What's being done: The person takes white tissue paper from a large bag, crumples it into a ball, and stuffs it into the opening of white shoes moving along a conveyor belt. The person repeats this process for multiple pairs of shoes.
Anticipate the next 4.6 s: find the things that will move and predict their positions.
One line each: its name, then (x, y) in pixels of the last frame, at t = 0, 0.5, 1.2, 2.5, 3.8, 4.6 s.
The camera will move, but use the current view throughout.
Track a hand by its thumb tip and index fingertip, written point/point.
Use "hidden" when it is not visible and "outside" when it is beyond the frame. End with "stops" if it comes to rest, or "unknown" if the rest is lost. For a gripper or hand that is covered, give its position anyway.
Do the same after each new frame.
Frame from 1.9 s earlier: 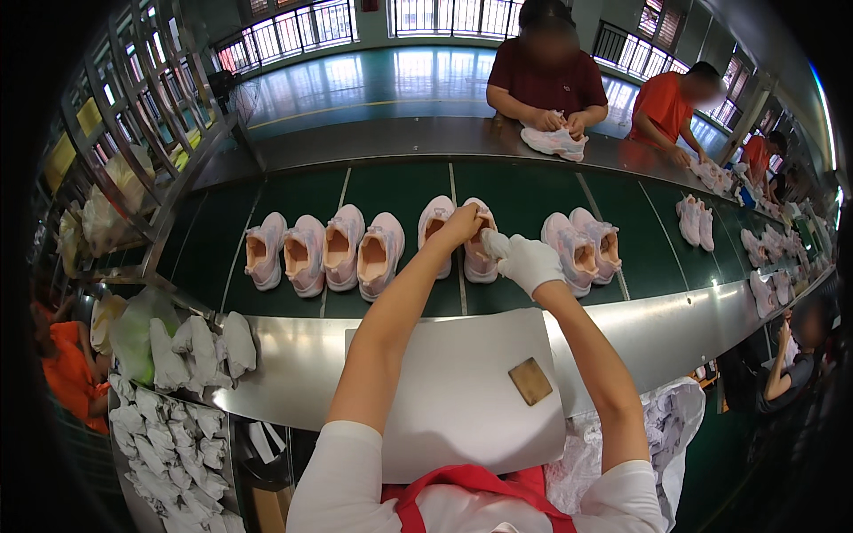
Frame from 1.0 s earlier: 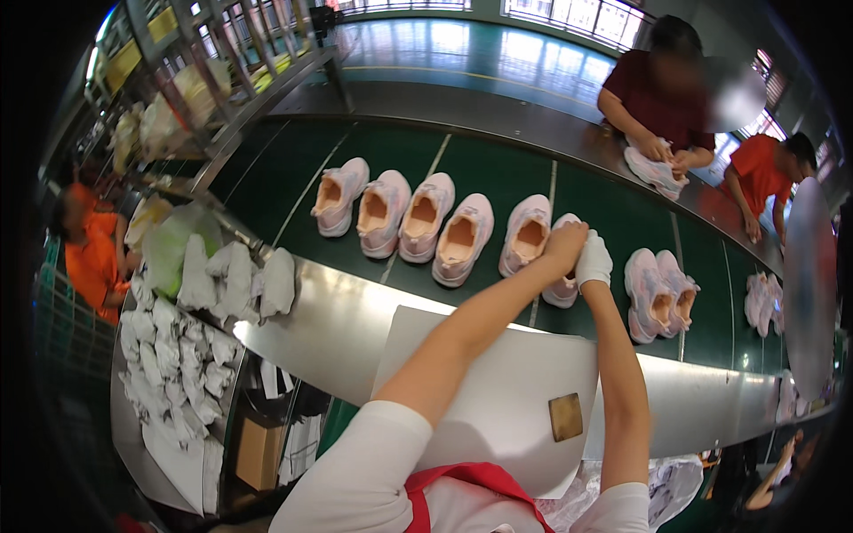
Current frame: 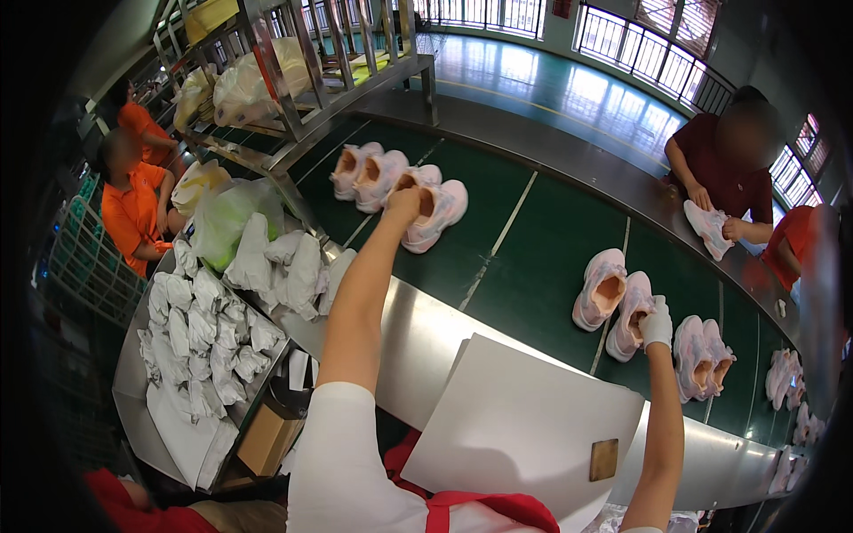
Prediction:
pale pink sneaker: (630, 317) (591, 299) (617, 302) stops
pale pink sneaker: (600, 289) (569, 272) (588, 283) stops
pale pink sneaker: (436, 216) (458, 214) stops
pale pink sneaker: (412, 191) (437, 195) stops
pale pink sneaker: (380, 180) (399, 175) stops
pale pink sneaker: (355, 171) (377, 170) stops
white tissue paper bundle: (522, 426) (522, 426) (520, 432) (525, 462) (509, 486) (544, 495)
small brown rectangular pad: (604, 460) (604, 460) (609, 450) (636, 467) stops
left hand: (419, 198)/(420, 198) (569, 316)/(577, 276) (578, 444)/(584, 439) (598, 459)/(580, 453) (583, 499)/(576, 494) (602, 515)/(600, 505)
right hand: (646, 313)/(653, 299) (603, 300)/(615, 287) (600, 453)/(623, 444) outside outside outside

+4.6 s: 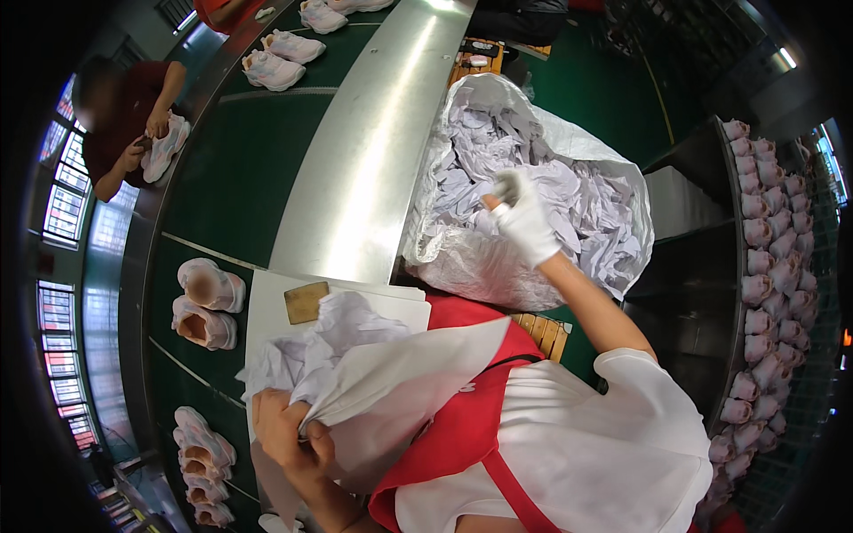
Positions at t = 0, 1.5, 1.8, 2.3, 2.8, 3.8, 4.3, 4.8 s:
white tissue paper bundle: (367, 386) (370, 369) (371, 370) (377, 385) (291, 409) (284, 422) (291, 386) (249, 401)
left hand: (314, 412)/(308, 410) (328, 368)/(323, 361) (335, 372)/(327, 364) (360, 387)/(345, 386) (256, 414)/(220, 416) (244, 444)/(276, 369) (289, 379)/(278, 358) (232, 394)/(225, 389)
right hand: (482, 198)/(495, 177) (566, 161)/(588, 160) (565, 84)/(531, 78) (268, 280)/(255, 280) (180, 229)/(162, 218) (331, 428)/(287, 454) (325, 434)/(290, 426) (286, 422)/(231, 376)

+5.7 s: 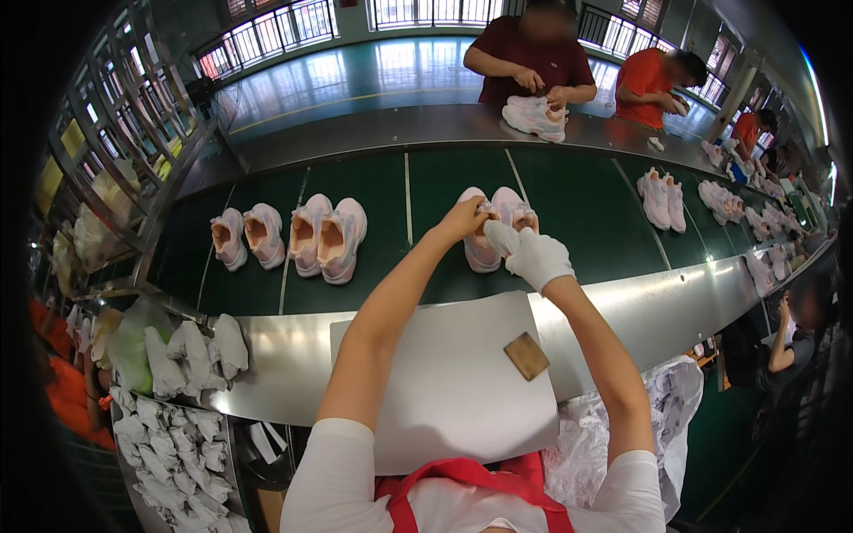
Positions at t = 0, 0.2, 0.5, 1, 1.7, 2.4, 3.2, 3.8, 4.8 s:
pale pink sneaker: (478, 233) (484, 235) (484, 235) (488, 238) (516, 229) stops
white tissue paper bundle: (450, 380) (450, 380) (450, 380) (450, 380) (435, 391) (431, 413) (439, 419) (451, 402) (473, 416)
left hand: (488, 212)/(484, 197) (494, 214)/(491, 206) (490, 218)/(489, 206) (492, 212)/(491, 205) (477, 377)/(483, 370) (467, 373)/(459, 373) (473, 368)/(490, 338) (466, 334)/(464, 329) (479, 364)/(454, 360)
right hand: (513, 255)/(521, 238) (494, 236)/(500, 233) (480, 241)/(487, 235) (495, 211)/(496, 209) (509, 356)/(524, 343) (526, 348)/(534, 333) (669, 391)/(677, 385) (551, 332)/(556, 303) (494, 371)/(488, 351)

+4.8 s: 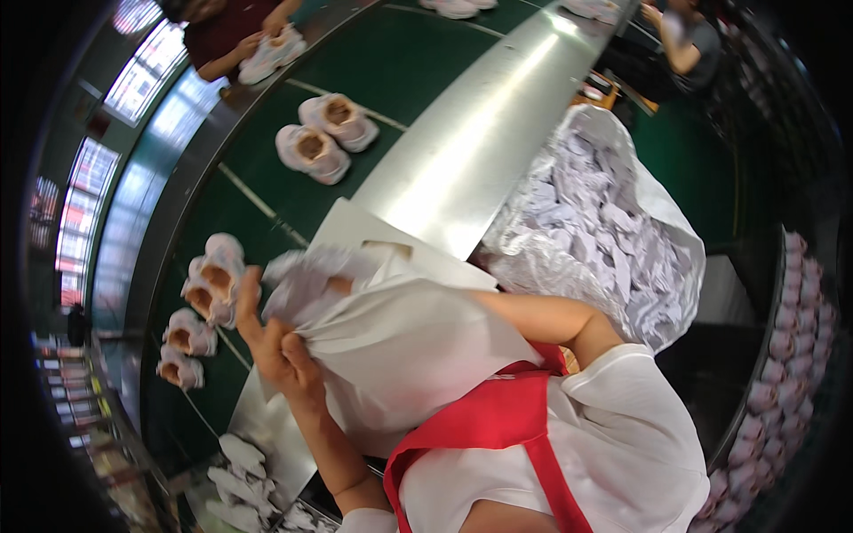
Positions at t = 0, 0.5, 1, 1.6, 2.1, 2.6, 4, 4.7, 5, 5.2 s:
white tissue paper bundle: (393, 340) (368, 339) (413, 369) (444, 381) (388, 327) (373, 320) (365, 366) (378, 291) (372, 369) (349, 344)
left hand: (287, 324)/(292, 329) (271, 310)/(282, 319) (329, 321)/(331, 326) (362, 347)/(346, 288) (293, 329)/(295, 332) (301, 364)/(286, 351) (270, 387)/(199, 361) (264, 370)/(285, 311) (256, 333)/(306, 317) (239, 363)/(279, 332)
right hand: (339, 302)/(327, 289) (600, 213)/(619, 184) (635, 201)/(652, 215) (612, 145)/(614, 132) (391, 241)/(368, 217) (307, 236)/(308, 235) (311, 413)/(285, 352) (318, 364)/(282, 356) (345, 417)/(326, 421) (306, 388)/(271, 376)

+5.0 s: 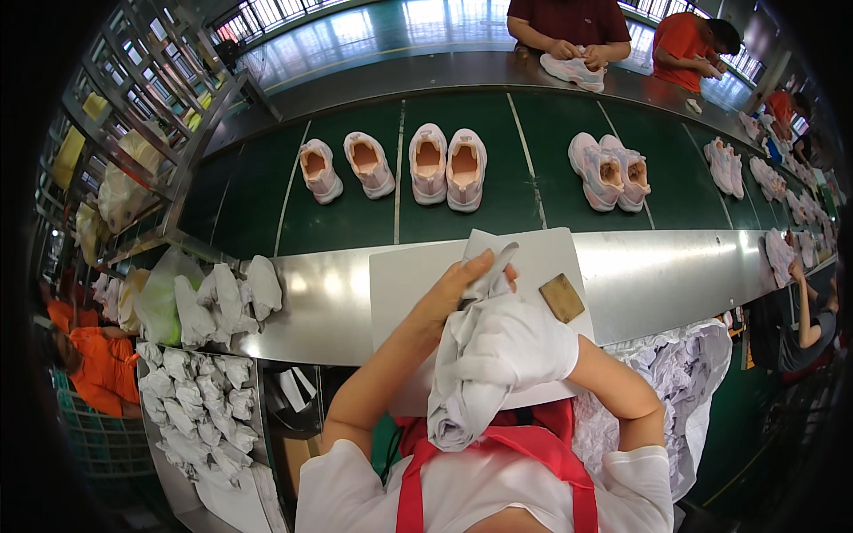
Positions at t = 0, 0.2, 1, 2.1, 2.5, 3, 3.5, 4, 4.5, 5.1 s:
pale pink sneaker: (465, 169) (465, 169) (465, 169) (476, 179) (475, 178) (480, 180) (486, 176) (497, 181) (530, 188) (530, 188)
pale pink sneaker: (428, 164) (428, 164) (428, 164) (428, 164) (428, 164) (428, 164) (428, 164) (454, 168) (488, 180) (488, 180)
white tissue paper bundle: (473, 349) (484, 315) (443, 248) (472, 174) hidden hidden hidden hidden hidden hidden
white tissue paper bundle: (426, 313) (426, 313) (426, 313) (426, 313) (426, 313) (426, 313) (426, 313) (426, 313) (524, 316) (515, 362)
small brown rectangular pad: (561, 297) (561, 297) (561, 297) (561, 297) (561, 297) (561, 297) (561, 297) (561, 297) (549, 292) (554, 279)
left hand: (479, 242)/(512, 273) (443, 244)/(485, 260) (427, 209)/(439, 204) (479, 154)/(471, 156) (467, 161)/(461, 158) (479, 162)/(475, 149) (364, 192)/(361, 158) (466, 198)/(462, 190) (518, 314)/(524, 308) (496, 303)/(506, 304)
right hand: (485, 371)/(473, 360) (484, 322)/(483, 287) (432, 288)/(448, 234) (477, 182)/(482, 179) (477, 181)/(482, 175) (487, 166)/(496, 157) (497, 174)/(503, 162) (508, 174)/(510, 170) (545, 299)/(559, 286) (546, 291)/(550, 284)

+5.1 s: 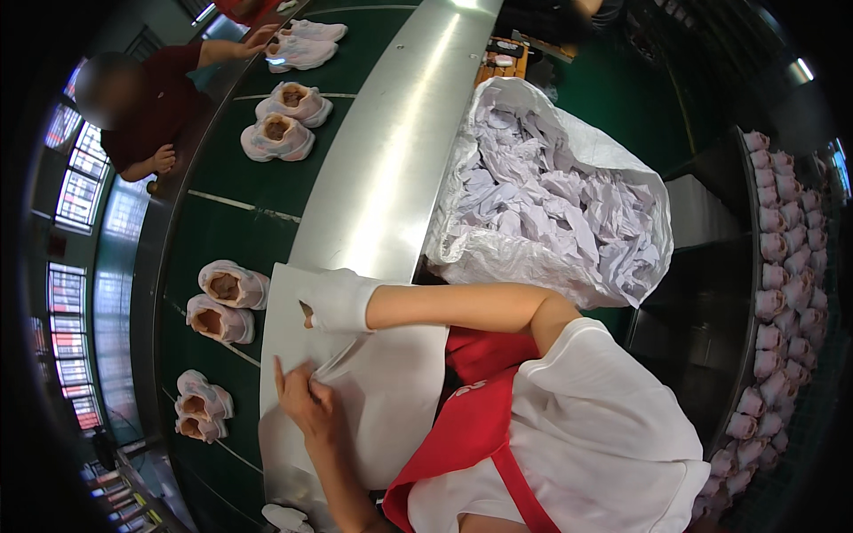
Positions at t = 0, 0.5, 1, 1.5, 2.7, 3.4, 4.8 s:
white tissue paper bundle: (367, 400) (366, 408) (370, 408) (405, 425) (360, 396) (361, 358) (368, 383)
small brown rectangular pad: (309, 313) (331, 299) stops
left hand: (310, 384)/(313, 378) (308, 371)/(310, 386) (313, 373)/(315, 383) (348, 416)/(340, 408) (334, 450)/(325, 448) (284, 348)/(281, 358) (312, 369)/(304, 371)
right hand: (315, 331)/(316, 315) (559, 184)/(561, 178) (577, 187)/(575, 179) (417, 205)/(397, 203) (301, 308)/(282, 307) (603, 176)/(616, 174) (498, 164)/(509, 147)

